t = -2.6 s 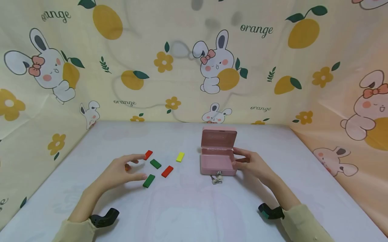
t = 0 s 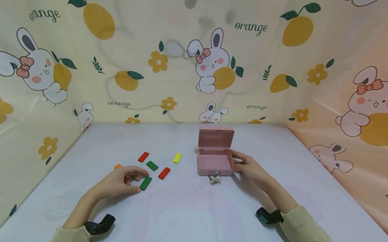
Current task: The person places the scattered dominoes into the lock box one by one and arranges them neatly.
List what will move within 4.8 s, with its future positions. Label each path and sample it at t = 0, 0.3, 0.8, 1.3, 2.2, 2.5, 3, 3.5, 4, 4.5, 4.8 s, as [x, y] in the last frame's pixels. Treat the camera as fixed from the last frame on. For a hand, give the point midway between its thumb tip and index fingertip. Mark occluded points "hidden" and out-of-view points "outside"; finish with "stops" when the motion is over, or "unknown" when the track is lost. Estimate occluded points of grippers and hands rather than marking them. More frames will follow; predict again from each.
green domino: [145, 184] [145, 184] [145, 183] [145, 183] [147, 182] [147, 178] [152, 171] [173, 161] [190, 160] [203, 157] [211, 157]
left hand: [149, 183] [149, 183] [149, 182] [149, 182] [150, 181] [150, 179] [155, 171] [174, 162] [192, 160] [206, 157] [213, 157]

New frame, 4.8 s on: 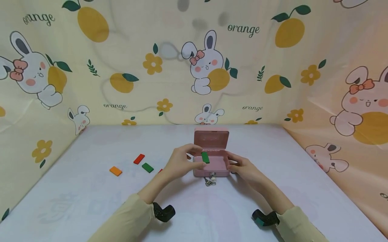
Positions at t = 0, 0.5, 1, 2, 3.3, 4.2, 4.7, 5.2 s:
green domino: [206, 157] [212, 157] [218, 158] [224, 162] stops
left hand: [207, 157] [215, 156] [222, 158] [227, 160] stops

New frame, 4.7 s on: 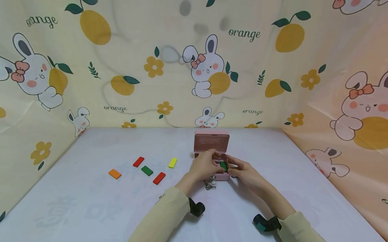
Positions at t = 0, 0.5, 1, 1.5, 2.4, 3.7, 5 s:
left hand: [226, 162] [226, 163] [226, 162] [220, 160] [179, 161] [160, 177] [163, 178]

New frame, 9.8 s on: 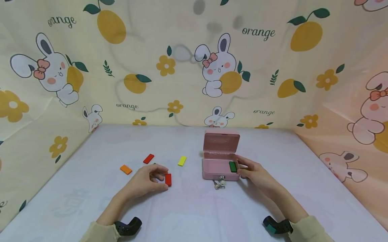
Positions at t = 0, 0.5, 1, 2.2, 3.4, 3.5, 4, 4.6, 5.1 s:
red domino: [169, 179] [168, 179] [168, 179] [169, 178] [170, 176] [170, 176] [176, 173] [183, 171] [195, 166]
left hand: [172, 179] [172, 179] [172, 179] [173, 178] [173, 177] [174, 176] [179, 173] [186, 172] [198, 166]

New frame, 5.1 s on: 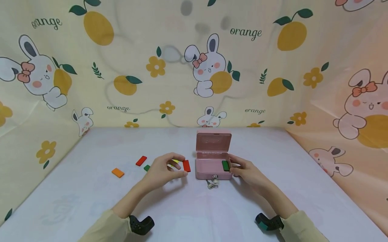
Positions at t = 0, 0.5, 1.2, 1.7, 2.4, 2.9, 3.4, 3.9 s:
red domino: [187, 166] [197, 161] [215, 159] [217, 159] [220, 162] [219, 165] stops
left hand: [190, 166] [201, 162] [219, 160] [221, 160] [223, 162] stops

